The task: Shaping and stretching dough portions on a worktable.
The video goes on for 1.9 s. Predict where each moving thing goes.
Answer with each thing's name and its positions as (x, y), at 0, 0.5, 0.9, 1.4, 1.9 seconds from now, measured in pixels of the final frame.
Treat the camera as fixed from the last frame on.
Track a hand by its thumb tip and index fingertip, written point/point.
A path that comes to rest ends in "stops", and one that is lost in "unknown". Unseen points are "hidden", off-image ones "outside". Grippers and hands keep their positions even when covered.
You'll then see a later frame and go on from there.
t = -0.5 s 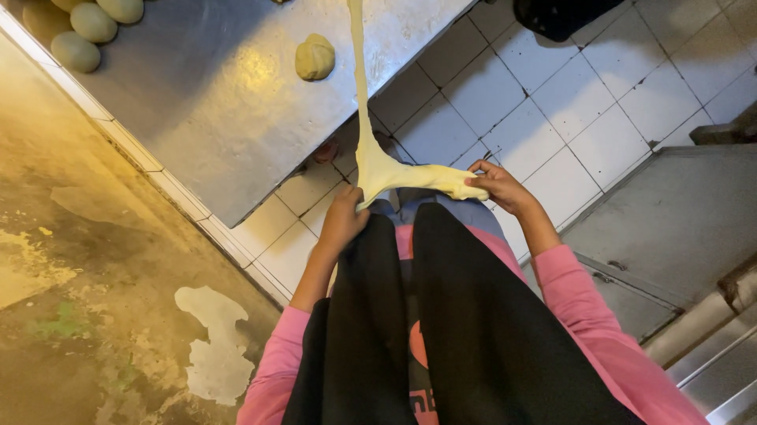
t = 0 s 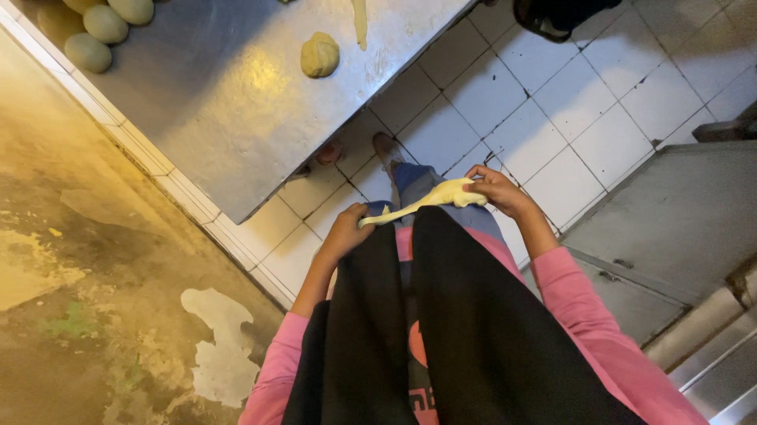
large stretched dough piece: (440, 196) (477, 26) outside outside outside
left hand: (370, 224)/(367, 210) (336, 77)/(319, 66) outside outside outside
right hand: (464, 187)/(466, 182) (547, 6)/outside outside outside (431, 8)/outside

